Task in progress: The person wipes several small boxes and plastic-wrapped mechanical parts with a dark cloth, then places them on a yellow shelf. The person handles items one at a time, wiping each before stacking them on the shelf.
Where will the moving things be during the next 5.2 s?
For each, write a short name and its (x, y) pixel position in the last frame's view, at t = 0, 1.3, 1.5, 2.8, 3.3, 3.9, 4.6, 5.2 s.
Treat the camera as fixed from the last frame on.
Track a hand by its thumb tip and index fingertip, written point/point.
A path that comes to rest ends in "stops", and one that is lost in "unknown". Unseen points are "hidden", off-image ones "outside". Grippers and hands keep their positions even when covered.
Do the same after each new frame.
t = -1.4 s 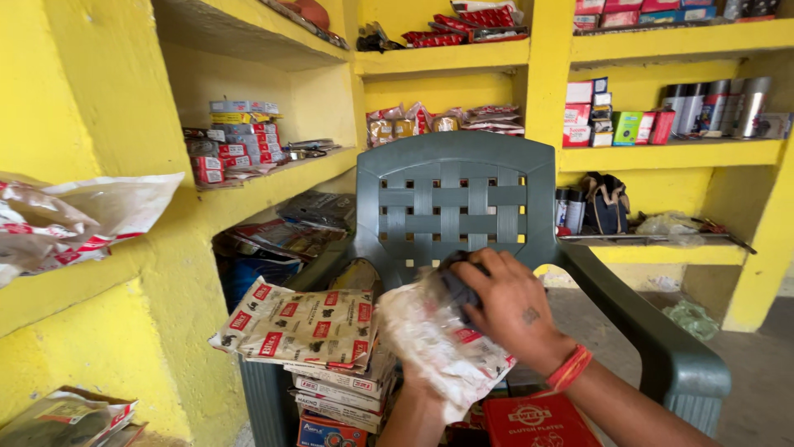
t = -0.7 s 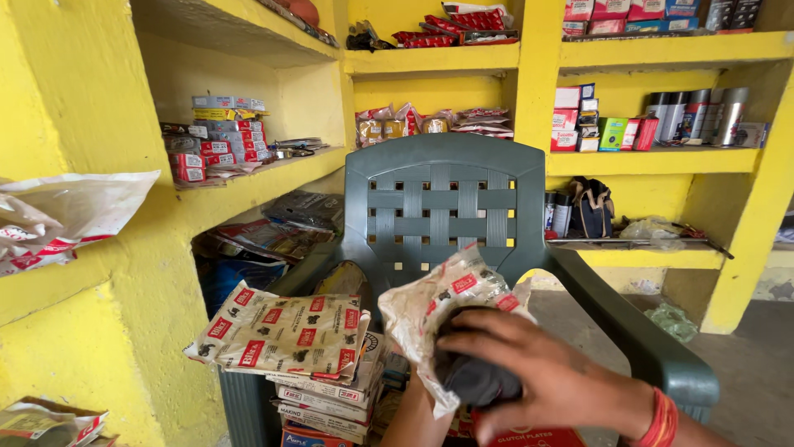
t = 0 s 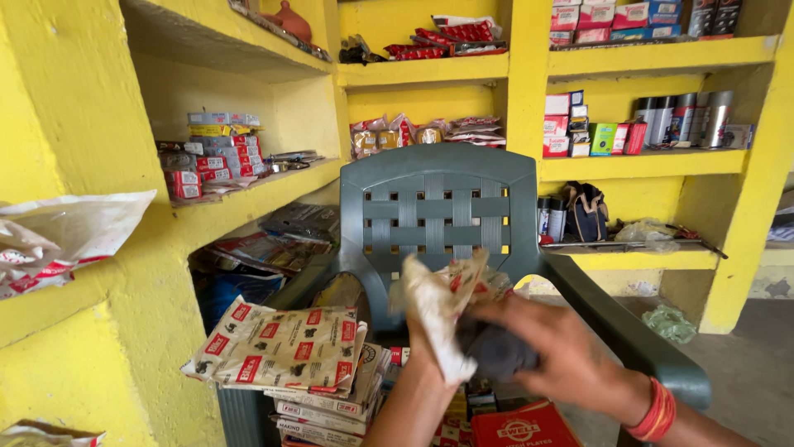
dark grey cloth: (496, 348) (510, 302) (469, 358) (455, 317) (449, 363) (511, 300) (494, 318) (400, 420)
white plastic packet of steel plates with red label: (447, 310) (475, 362) (469, 367) (472, 390) (442, 366) (456, 370) (435, 356) (329, 312)
left hand: (412, 277)/(480, 267) (408, 339)/(450, 317) (409, 334)/(446, 314) (382, 353)/(436, 326) (377, 345)/(421, 322) (377, 340)/(424, 317) (349, 316)/(399, 296) (232, 277)/(289, 257)
right hand: (510, 368)/(476, 310) (510, 329)/(499, 277) (471, 390)/(460, 340) (468, 341)/(465, 303) (466, 400)/(457, 351) (507, 311)/(519, 279) (494, 333)/(501, 306) (406, 442)/(404, 397)

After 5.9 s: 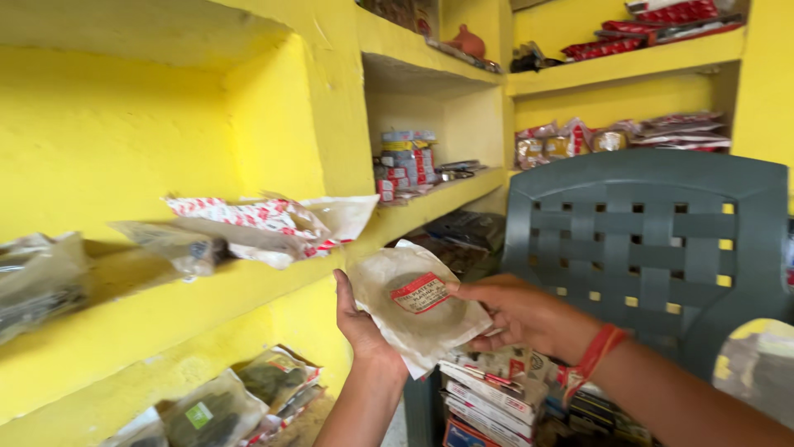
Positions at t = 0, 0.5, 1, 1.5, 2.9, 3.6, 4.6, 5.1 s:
white plastic packet of steel plates with red label: (416, 302) (428, 319) (457, 332) (454, 335) (447, 339) (436, 342) stops
left hand: (335, 273)/(391, 252) (367, 267)/(412, 275) (408, 330)/(409, 338) (405, 330)/(386, 325) (389, 345)/(380, 331) (559, 397)/(555, 373) outside outside
right hand: (458, 288)/(457, 310) (464, 301)/(458, 308) (487, 307)/(482, 310) (479, 315)/(483, 313) (468, 359)/(458, 325) (588, 388)/(581, 357) outside outside

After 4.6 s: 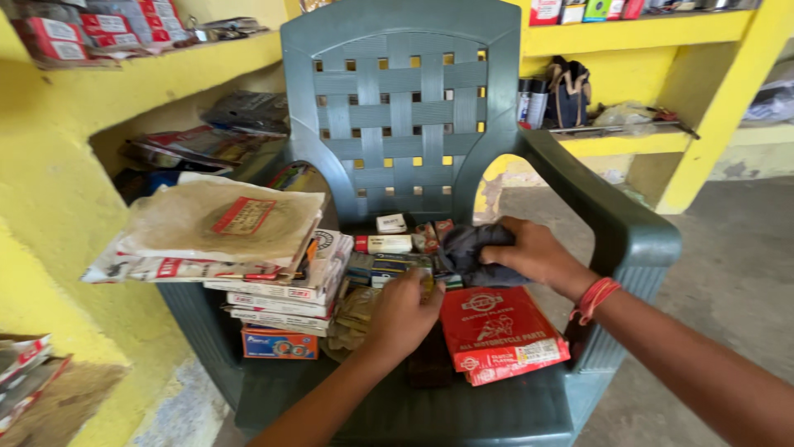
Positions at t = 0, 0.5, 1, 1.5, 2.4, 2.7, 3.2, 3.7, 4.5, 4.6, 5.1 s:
dark grey cloth: (478, 253) (502, 284) (496, 259) (453, 195) (369, 168) (326, 178) (406, 130) (412, 129) (381, 75) (410, 66) (412, 40)
red Swell clutch plates box: (499, 327) (498, 326) (492, 311) (433, 252) (372, 252) (366, 250) (346, 204) (381, 221) (337, 177) (337, 173) (346, 147)
left hand: (442, 288)/(426, 283) (456, 300)/(455, 308) (439, 292)/(439, 292) (407, 236)/(420, 230) (371, 224)/(375, 222) (360, 241)/(370, 218) (344, 201)/(341, 180) (334, 183)/(355, 178) (334, 152)/(337, 141) (323, 151)/(324, 142) (319, 132)/(314, 120)
right hand: (485, 257)/(494, 241) (493, 278)/(498, 279) (494, 259)/(502, 251) (461, 193)/(455, 184) (386, 183)/(392, 153) (349, 202)/(353, 166) (410, 116)/(407, 127) (401, 146)/(400, 117) (379, 130)/(379, 78) (402, 109)/(406, 66) (407, 81)/(409, 47)

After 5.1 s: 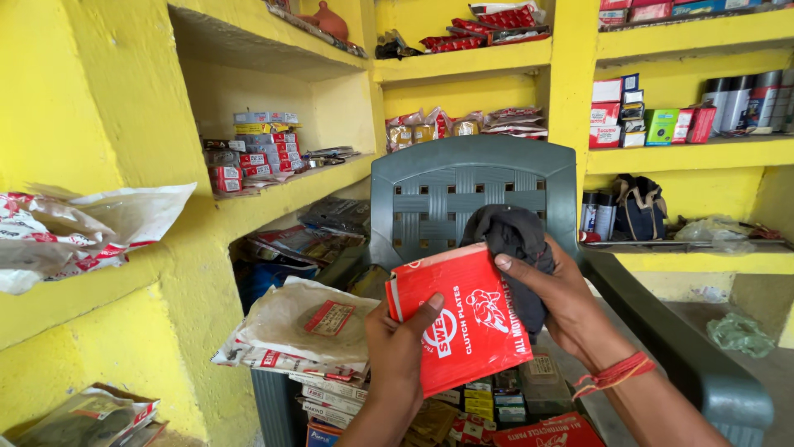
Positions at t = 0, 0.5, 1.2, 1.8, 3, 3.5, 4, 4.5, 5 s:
dark grey cloth: (515, 255) (513, 266) (491, 243) (522, 229) (519, 295) (554, 283) (474, 330) (503, 282) (482, 230)
red Swell clutch plates box: (462, 318) (449, 319) (457, 312) (421, 286) (421, 283) (470, 320) (482, 338) (475, 334) (458, 309)
left hand: (436, 298)/(430, 287) (422, 301)/(418, 292) (413, 275)/(435, 287) (399, 256)/(405, 253) (325, 269)/(377, 260) (413, 328)/(443, 310) (451, 370)/(448, 300) (438, 379)/(449, 299) (429, 351)/(434, 273)
right hand: (505, 262)/(505, 234) (508, 267)/(507, 248) (480, 263)/(476, 232) (512, 232)/(523, 210) (498, 314)/(502, 266) (577, 314)/(548, 267) (455, 376)/(463, 321) (491, 294)/(512, 255) (463, 227)/(485, 204)

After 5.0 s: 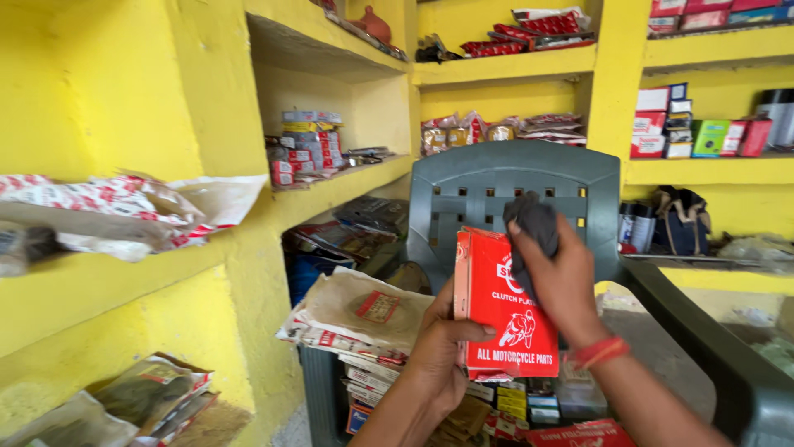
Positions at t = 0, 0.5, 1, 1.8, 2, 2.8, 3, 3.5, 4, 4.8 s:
dark grey cloth: (531, 236) (496, 223) (445, 282) (443, 279) (454, 275) (503, 254) (523, 264) (614, 382) outside (641, 442)
red Swell clutch plates box: (506, 304) (430, 238) (376, 287) (378, 303) (378, 304) (367, 323) stops
red Swell clutch plates box: (577, 437) (577, 437) (577, 437) (577, 437) (577, 437) (577, 437) (577, 437) (577, 437) outside outside
left hand: (485, 336)/(487, 270) (393, 301)/(460, 260) (324, 321)/(377, 299) (330, 336)/(367, 298) (327, 337)/(365, 299) (470, 235)/(470, 247) (523, 245)/(518, 251) (604, 382)/(583, 393) outside outside
right hand: (515, 231)/(534, 212) (479, 191)/(457, 216) (424, 266)/(423, 278) (427, 273)/(431, 276) (448, 260)/(450, 258) (493, 248)/(497, 237) (528, 267)/(524, 250) (599, 385)/(608, 366) outside (623, 441)/(639, 423)

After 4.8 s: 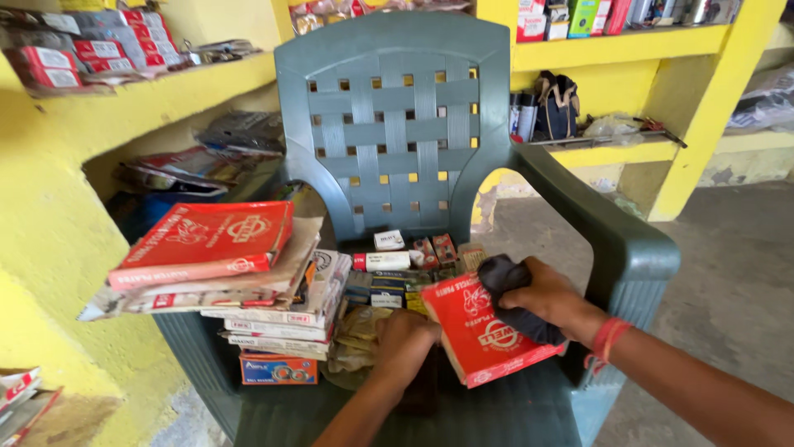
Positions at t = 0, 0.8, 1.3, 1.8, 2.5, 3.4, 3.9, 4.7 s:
dark grey cloth: (515, 296) (372, 316) (375, 323) (388, 307) (411, 326) (446, 244) (390, 244) (425, 240)
red Swell clutch plates box: (491, 327) (394, 309) (380, 304) (371, 302) (357, 306) (359, 286) (365, 300) (373, 323)
left hand: (438, 336)/(433, 342) (344, 306)/(380, 283) (338, 310)/(383, 288) (336, 307)/(379, 284) (342, 306)/(382, 288) (386, 285)/(389, 278) (380, 288)/(382, 278) (411, 294)/(411, 283)
right hand: (500, 299)/(514, 278) (370, 328)/(366, 292) (374, 330)/(368, 296) (380, 323)/(382, 289) (432, 339)/(408, 323) (446, 254)/(438, 224) (394, 270)/(384, 236) (409, 254)/(402, 222)

